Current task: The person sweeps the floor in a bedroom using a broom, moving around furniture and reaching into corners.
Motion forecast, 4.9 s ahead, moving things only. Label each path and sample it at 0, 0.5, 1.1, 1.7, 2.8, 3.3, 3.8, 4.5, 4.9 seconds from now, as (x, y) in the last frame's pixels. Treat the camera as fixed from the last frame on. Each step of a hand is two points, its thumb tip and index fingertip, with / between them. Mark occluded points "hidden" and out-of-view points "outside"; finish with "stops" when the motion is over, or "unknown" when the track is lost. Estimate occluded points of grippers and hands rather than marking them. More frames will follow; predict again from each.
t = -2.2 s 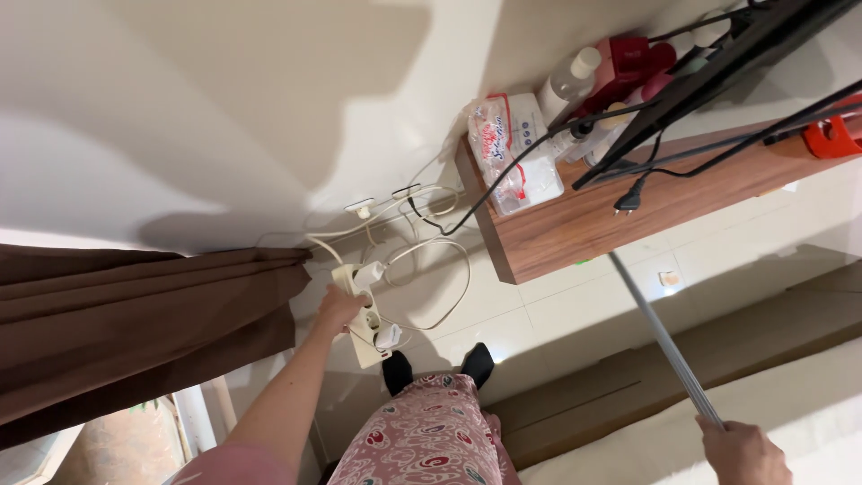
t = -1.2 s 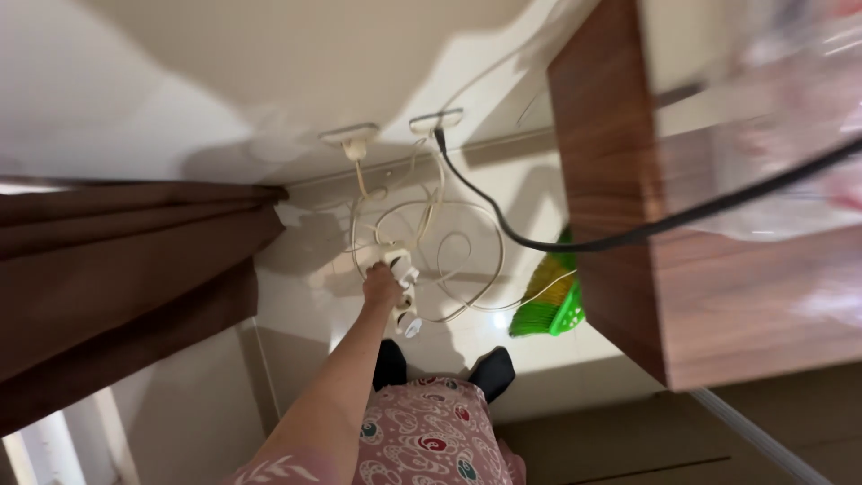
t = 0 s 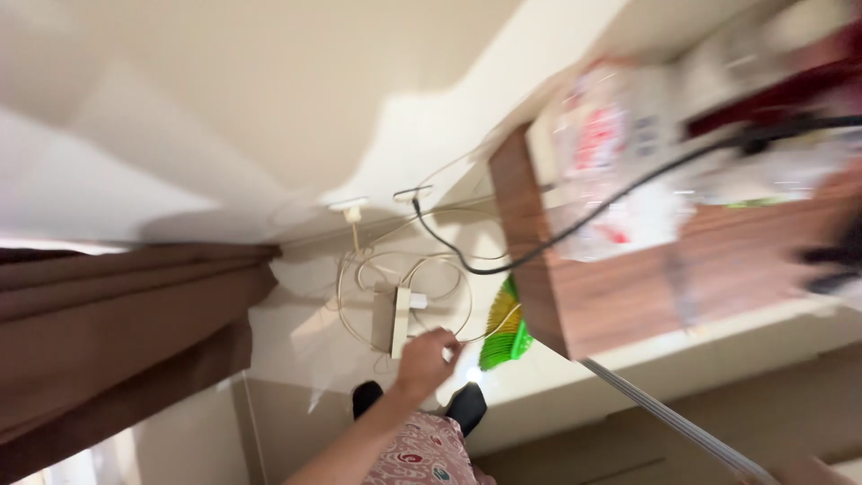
green broom with gray handle: (646, 401) (677, 432) outside outside outside outside outside outside outside
right hand: (686, 442)/(704, 445) (697, 454)/(724, 443) (747, 482)/(758, 457) (826, 409)/(857, 387) outside outside outside outside outside

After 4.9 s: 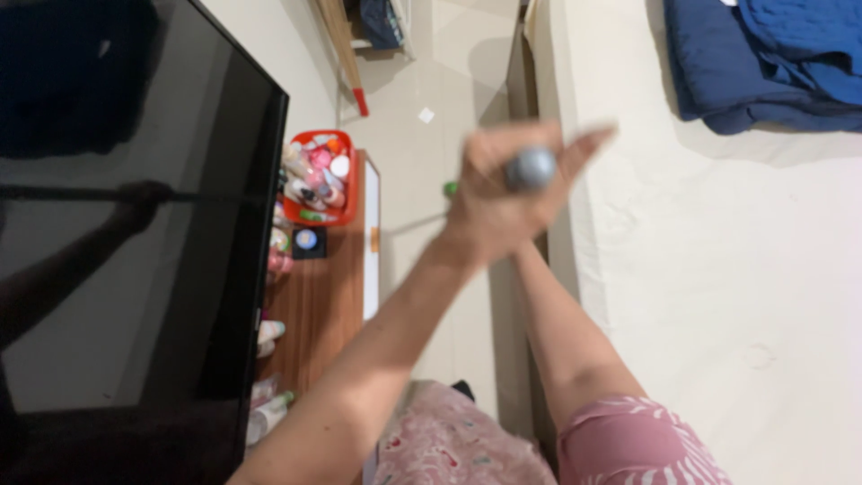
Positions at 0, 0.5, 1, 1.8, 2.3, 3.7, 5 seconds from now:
green broom with gray handle: (501, 202) (431, 221) (468, 105) (433, 125) (500, 9) outside outside
left hand: (611, 134)/(571, 182) (521, 4)/(482, 87) outside outside/(533, 17) outside outside outside
right hand: (482, 175)/(481, 168) (405, 237)/(419, 251) (422, 118)/(430, 108) (409, 161)/(420, 181) (462, 39)/(470, 58) outside outside

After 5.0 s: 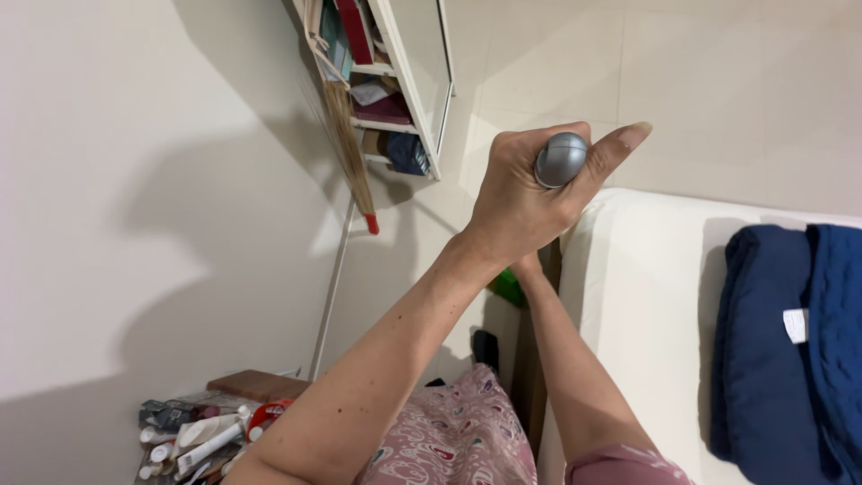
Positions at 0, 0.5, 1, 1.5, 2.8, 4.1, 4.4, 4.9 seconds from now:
green broom with gray handle: (528, 242) (565, 119) (546, 146) (508, 105) (521, 163) (520, 185) (534, 135) (508, 165)
stick broom with red grip: (350, 148) (350, 148) (350, 148) (350, 148) (350, 148) (330, 167) (318, 147) (329, 148)
left hand: (634, 150)/(569, 208) (693, 40)/(647, 83) (789, 109)/(757, 113) outside (353, 136)/(321, 127) (320, 152)/(315, 146) (315, 136)/(309, 134) (324, 139)/(316, 135)
right hand: (490, 224)/(501, 207) (538, 141)/(543, 138) (521, 138)/(522, 163) (472, 162)/(480, 159) (488, 181)/(489, 186) (509, 187)/(499, 189) (524, 141)/(518, 143) (497, 170)/(490, 168)

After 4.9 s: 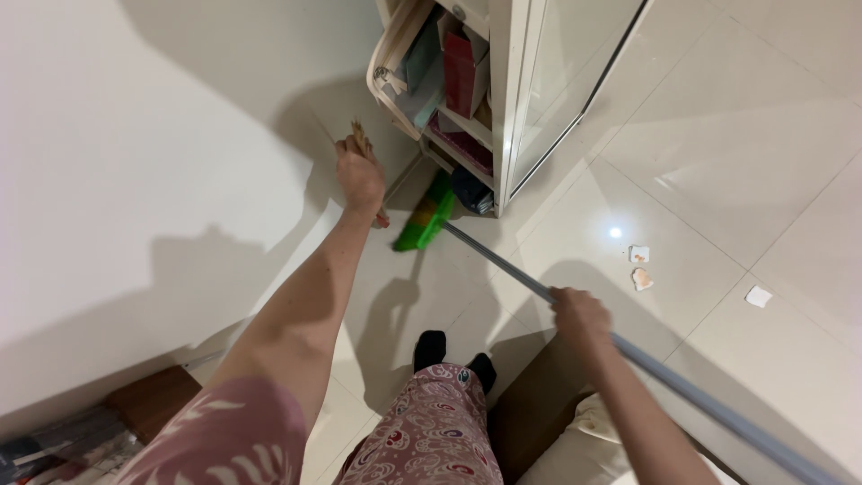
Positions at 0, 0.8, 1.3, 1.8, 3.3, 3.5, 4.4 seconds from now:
green broom with gray handle: (572, 307) (753, 317) (681, 334) (798, 335) outside outside outside
stick broom with red grip: (368, 164) (401, 169) (402, 174) (402, 174) hidden hidden hidden
left hand: (368, 150)/(360, 140) (408, 131)/(368, 107) (433, 191)/(416, 182) (484, 226)/(475, 202) unknown
right hand: (555, 305)/(550, 291) (792, 345)/(787, 321) (657, 322)/(656, 330) (771, 328)/(767, 339) (837, 214)/(834, 211) outside (856, 251)/(837, 261)

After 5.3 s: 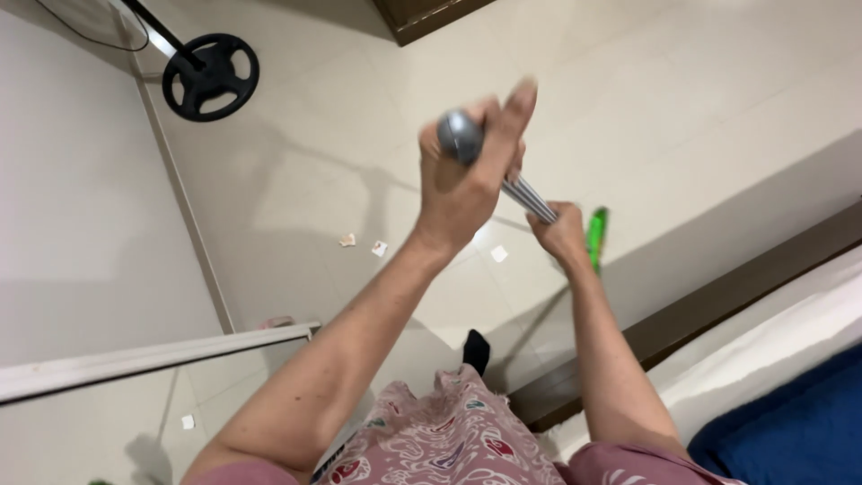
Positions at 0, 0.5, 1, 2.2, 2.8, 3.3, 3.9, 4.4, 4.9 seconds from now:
green broom with gray handle: (532, 202) (482, 173) (582, 109) outside (738, 10) outside outside outside outside
left hand: (521, 104)/(500, 166) (515, 11)/(490, 86) outside outside outside outside outside outside outside
right hand: (530, 216)/(535, 222) (460, 203)/(464, 214) (543, 141)/(547, 148) (539, 45)/(542, 53) (692, 76)/(699, 79) (606, 0)/(603, 6) outside outside outside

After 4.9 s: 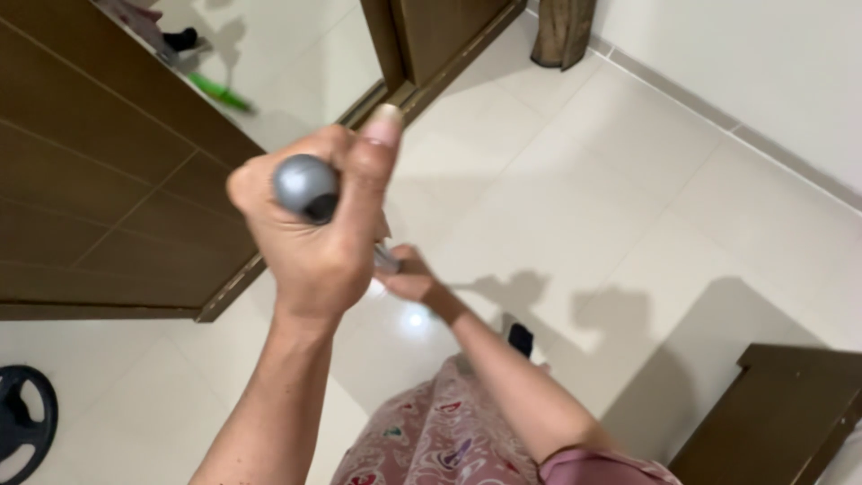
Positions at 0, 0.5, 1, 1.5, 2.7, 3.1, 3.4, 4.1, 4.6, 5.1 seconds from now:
green broom with gray handle: (385, 259) (520, 170) (455, 160) (500, 54) outside outside outside outside outside outside
left hand: (376, 133)/(367, 218) (504, 105)/(507, 149) outside/(498, 24) outside outside outside outside outside outside outside
right hand: (365, 269)/(381, 278) (513, 190)/(520, 192) (395, 216)/(391, 202) (489, 102)/(501, 107) outside/(469, 1) outside outside outside outside outside

